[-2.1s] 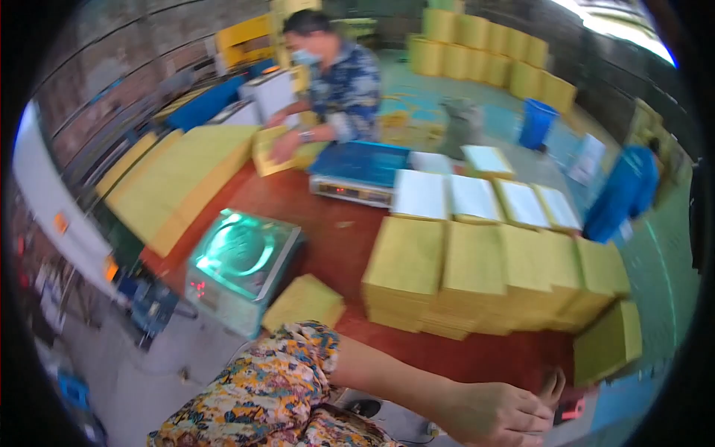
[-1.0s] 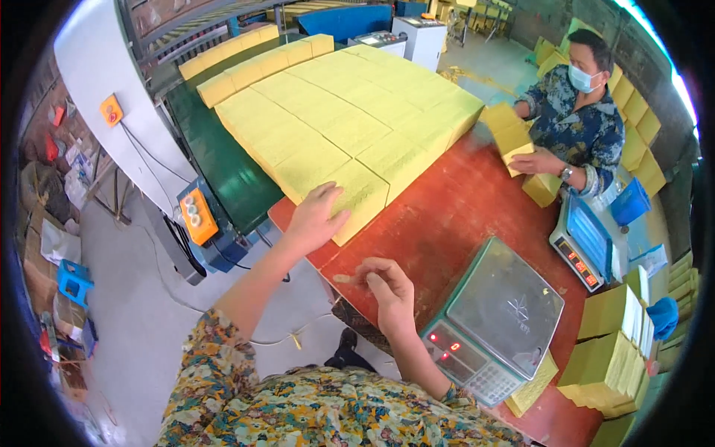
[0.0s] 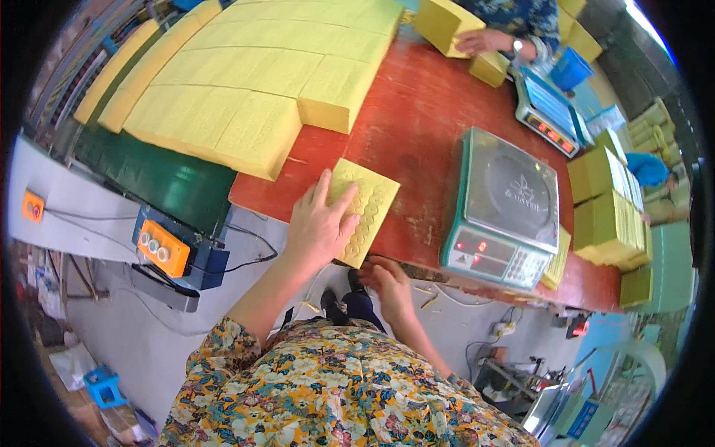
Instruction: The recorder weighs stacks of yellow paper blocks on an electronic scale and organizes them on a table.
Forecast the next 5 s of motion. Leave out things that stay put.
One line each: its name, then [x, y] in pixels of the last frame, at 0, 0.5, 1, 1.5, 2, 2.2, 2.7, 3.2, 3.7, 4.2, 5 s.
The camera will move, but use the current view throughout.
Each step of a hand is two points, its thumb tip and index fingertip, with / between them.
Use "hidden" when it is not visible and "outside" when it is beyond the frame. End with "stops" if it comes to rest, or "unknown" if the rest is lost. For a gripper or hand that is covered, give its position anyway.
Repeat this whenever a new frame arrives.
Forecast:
yellow paper block: [360, 210] [392, 231] [532, 182] [528, 171] [533, 165] [533, 175] stops
yellow paper block: [330, 98] [330, 98] [330, 98] [330, 98] [330, 98] [330, 98] [338, 90] [367, 132] [360, 215] [348, 220] [562, 137]
left hand: [353, 220]/[351, 185] [354, 223]/[359, 196] [518, 180]/[511, 169] [489, 177]/[488, 167] [522, 212]/[531, 195] [466, 181]/[470, 162] [350, 103]/[320, 78] [353, 152]/[348, 115] [349, 230]/[336, 196] [329, 239]/[333, 225] [541, 140]/[537, 122]
right hand: [378, 265]/[372, 255] [424, 279]/[420, 266] [580, 226]/[579, 202] [537, 210]/[540, 187] [553, 192]/[554, 175] [508, 178]/[507, 157] [330, 67]/[325, 53] [367, 100]/[374, 103] [391, 216]/[403, 215] [381, 229]/[390, 225] [586, 175]/[575, 160]

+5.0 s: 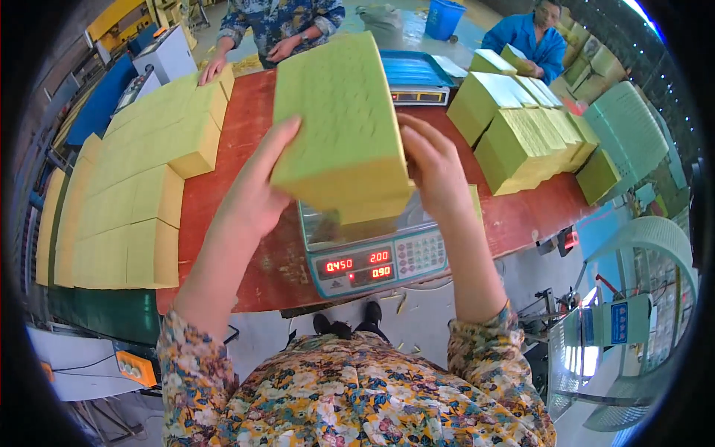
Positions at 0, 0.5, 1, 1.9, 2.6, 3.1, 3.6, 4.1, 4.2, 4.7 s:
yellow paper block: [371, 207] [371, 207] [371, 207] [367, 187] [370, 179] [370, 179] [370, 179] [356, 190] [354, 192] [371, 211]
yellow paper block: [338, 123] [363, 124] [366, 127] [356, 116] [366, 115] [366, 115] [366, 115] [342, 119] [340, 121] [398, 182]
left hand: [294, 154]/[302, 130] [337, 110]/[343, 124] [325, 118]/[336, 128] [325, 147]/[328, 140] [269, 315]/[304, 304] [262, 324]/[301, 319] [278, 274]/[312, 268] [308, 146]/[314, 140] [314, 153]/[318, 147] [365, 211]/[364, 199]
right hand: [402, 136]/[391, 125] [403, 134]/[389, 129] [404, 141]/[389, 137] [406, 134]/[385, 127] [415, 313]/[406, 297] [414, 323]/[406, 312] [418, 289]/[407, 281] [393, 134]/[385, 126] [383, 128]/[374, 121] [434, 187]/[421, 177]

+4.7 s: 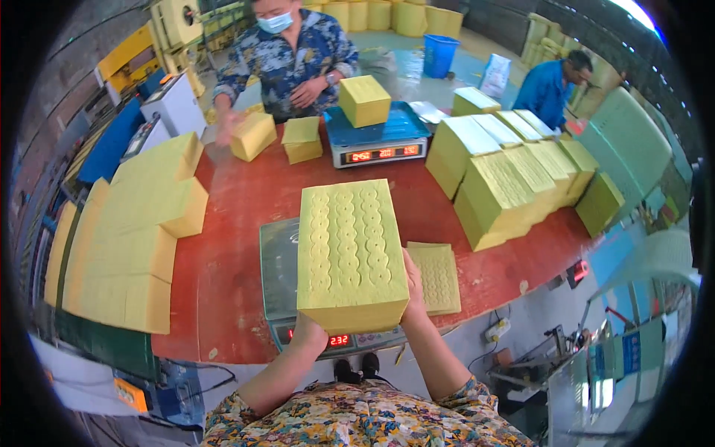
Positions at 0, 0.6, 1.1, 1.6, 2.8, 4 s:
yellow paper block: [333, 280] [354, 309] [464, 318] [548, 284] [587, 233] [580, 220]
yellow paper block: [351, 255] [347, 245] [462, 274] [560, 244] [599, 202] [597, 201]
left hand: [314, 286]/[322, 270] [305, 224]/[326, 225] [431, 259]/[443, 260] [561, 248]/[548, 225] [583, 221]/[601, 203] [516, 285]/[513, 253]
right hand: [392, 256]/[383, 244] [385, 295]/[370, 294] [472, 312]/[455, 306] [555, 281]/[547, 281] [564, 234]/[565, 229] [532, 254]/[526, 248]

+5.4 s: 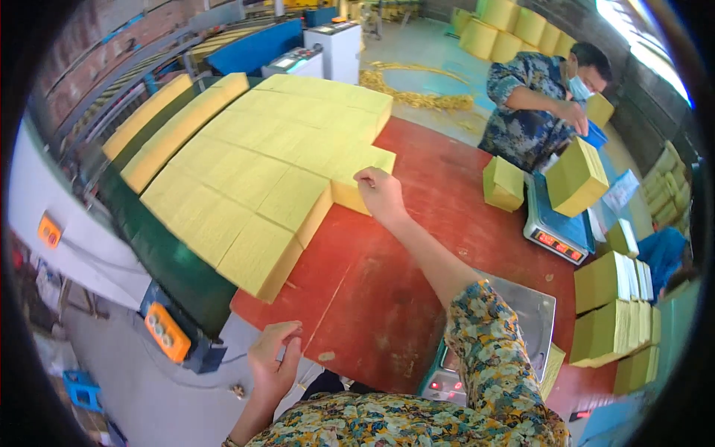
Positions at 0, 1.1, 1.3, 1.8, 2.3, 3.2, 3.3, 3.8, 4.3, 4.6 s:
yellow paper block: [357, 181] [356, 281] [366, 341] [367, 349] [370, 363] [534, 314] [529, 311] [535, 309] [529, 321] [529, 321]
left hand: [297, 339]/[298, 326] [342, 296]/[340, 264] [367, 348]/[363, 315] [370, 355]/[368, 326] [362, 368]/[367, 341] [521, 316]/[526, 306] [507, 313]/[512, 306] [510, 362]/[517, 339] [323, 307]/[312, 287] [276, 273]/[246, 245]
right hand: [361, 182]/[357, 177] [360, 259]/[368, 250] [368, 322]/[378, 306] [376, 396]/[379, 385] [361, 393]/[353, 379] [562, 336]/[568, 320] [559, 325]/[563, 308] [531, 331]/[534, 317] [462, 343]/[459, 329] [291, 288]/[283, 273]

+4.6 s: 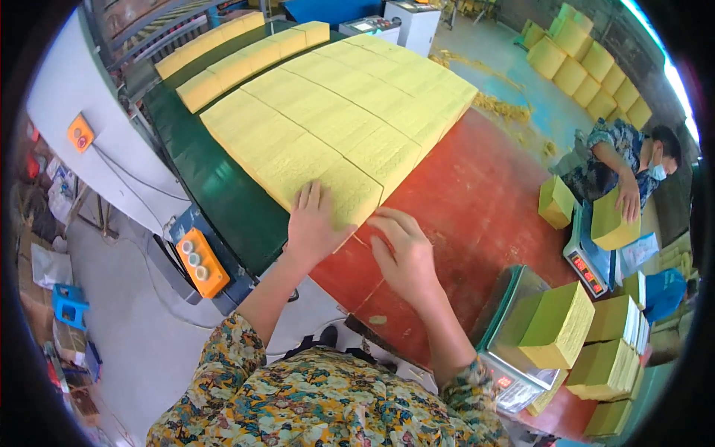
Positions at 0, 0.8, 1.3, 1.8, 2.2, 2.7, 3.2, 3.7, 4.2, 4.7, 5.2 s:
yellow paper block: [557, 326] [557, 326] [557, 326] [557, 326] [557, 326] [557, 326] [557, 326] [557, 326] [557, 326] [557, 326] [529, 342]
yellow paper block: [343, 199] [338, 214] [401, 287] [407, 321] [395, 326] [383, 338] [513, 352] [599, 311] [596, 313] [591, 313] [574, 297]
left hand: [348, 223]/[325, 187] [335, 238]/[331, 199] [377, 304]/[395, 263] [360, 318]/[360, 289] [349, 334]/[366, 324] [349, 341]/[354, 320] [461, 355]/[471, 332] [611, 298]/[595, 290] [602, 301]/[587, 292] [595, 292]/[578, 285] [548, 284]/[550, 274]
right hand: [381, 240]/[379, 223] [324, 191]/[326, 186] [387, 247]/[392, 250] [424, 326]/[437, 326] [412, 332]/[423, 330] [402, 352]/[415, 338] [516, 382]/[525, 357] [594, 332]/[588, 318] [587, 333]/[579, 322] [581, 334]/[575, 325] [587, 305]/[578, 286]

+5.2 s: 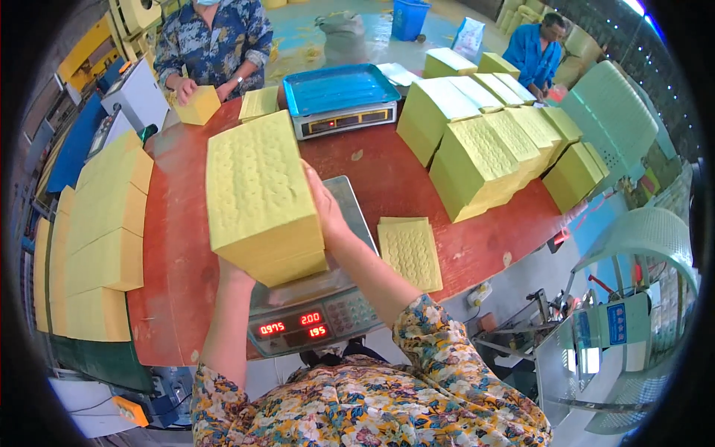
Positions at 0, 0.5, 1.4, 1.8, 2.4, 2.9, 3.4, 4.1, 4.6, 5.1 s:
yellow paper block: [290, 266] [288, 255] [287, 258] [287, 258] [287, 258] [287, 258] [282, 254] [303, 315] [302, 299] [446, 321]
yellow paper block: [263, 192] [249, 184] [265, 189] [265, 189] [265, 189] [265, 189] [247, 189] [277, 235] [266, 236] [443, 259]
left hand: [231, 215]/[243, 196] [217, 213]/[229, 199] [200, 392]/[211, 383] [202, 399]/[212, 390] [219, 377]/[231, 368] [210, 306]/[224, 294] [191, 186]/[207, 174] [228, 219]/[258, 205] [219, 186]/[250, 183] [432, 225]/[442, 222]
right hand: [308, 169]/[297, 160] [307, 182]/[295, 172] [332, 397]/[320, 393] [323, 404]/[312, 400] [332, 387]/[321, 384] [345, 313]/[330, 313] [291, 162]/[281, 166] [368, 284]/[362, 271] [348, 300]/[334, 297] [486, 304]/[469, 294]

